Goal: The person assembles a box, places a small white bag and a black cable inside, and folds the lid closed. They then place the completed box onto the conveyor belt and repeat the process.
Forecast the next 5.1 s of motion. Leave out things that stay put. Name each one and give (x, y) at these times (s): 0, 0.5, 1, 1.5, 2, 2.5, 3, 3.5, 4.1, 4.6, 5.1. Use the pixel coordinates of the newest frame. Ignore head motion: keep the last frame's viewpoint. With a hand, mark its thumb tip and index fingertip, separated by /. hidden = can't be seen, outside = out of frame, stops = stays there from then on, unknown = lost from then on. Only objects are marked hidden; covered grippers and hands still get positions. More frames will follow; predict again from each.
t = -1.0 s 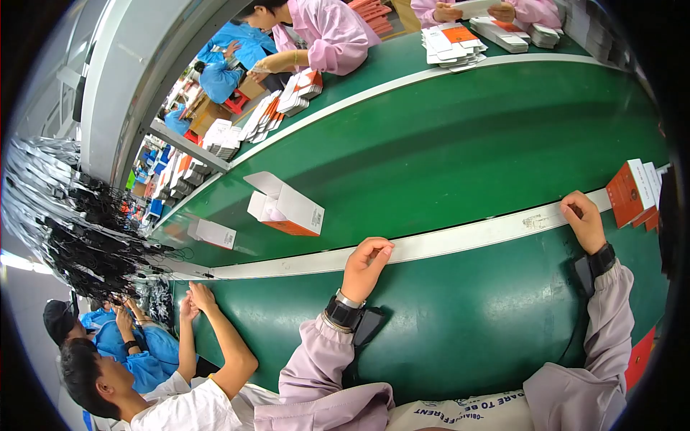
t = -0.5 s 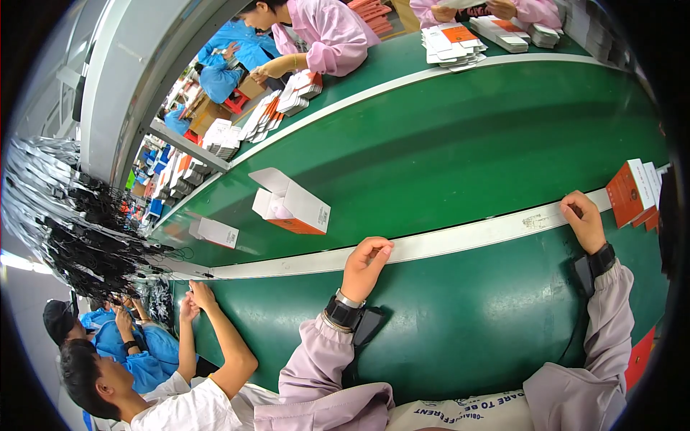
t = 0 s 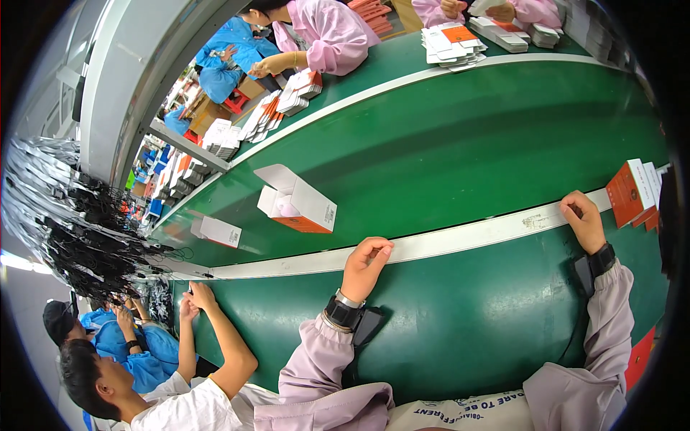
white and orange product box: (299, 205) (299, 205) (305, 203) (439, 230) (487, 237) (484, 247) (482, 247) (472, 250) (598, 191) stops
right hand: (564, 208)/(565, 209) (564, 208)/(565, 209) (562, 206)/(562, 204) (493, 265)/(502, 226) (493, 250)/(501, 207) (493, 265)/(513, 238) (490, 264)/(495, 241) (484, 277)/(488, 271) (602, 214)/(611, 204) (566, 256)/(565, 251) (596, 231)/(595, 225)

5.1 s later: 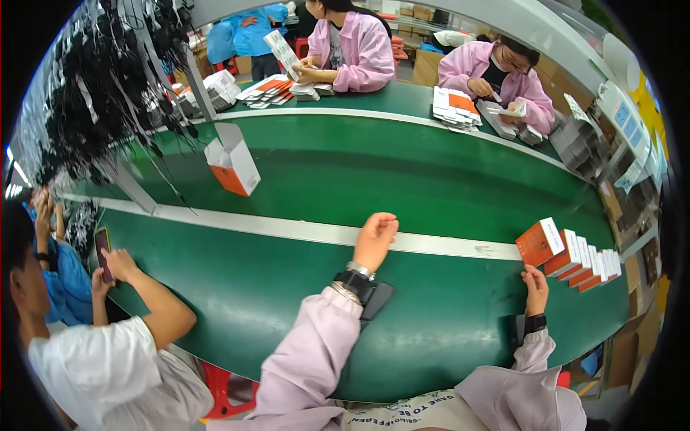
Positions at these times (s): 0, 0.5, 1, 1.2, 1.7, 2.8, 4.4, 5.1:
white and orange product box: (233, 167) (233, 167) (233, 167) (233, 167) (233, 167) (288, 176) (476, 274) (470, 278)
left hand: (393, 223)/(392, 218) (331, 200)/(335, 199) (318, 229)/(316, 225) (332, 238)/(329, 235) (332, 233)/(322, 225) (301, 193)/(266, 179) (431, 268)/(421, 239) (415, 261)/(419, 249)
right hand: (527, 275)/(526, 271) (477, 268)/(477, 268) (448, 261)/(448, 260) (449, 262)/(448, 260) (456, 263)/(456, 261) (436, 255)/(438, 255) (441, 271)/(456, 249) (438, 275)/(442, 263)

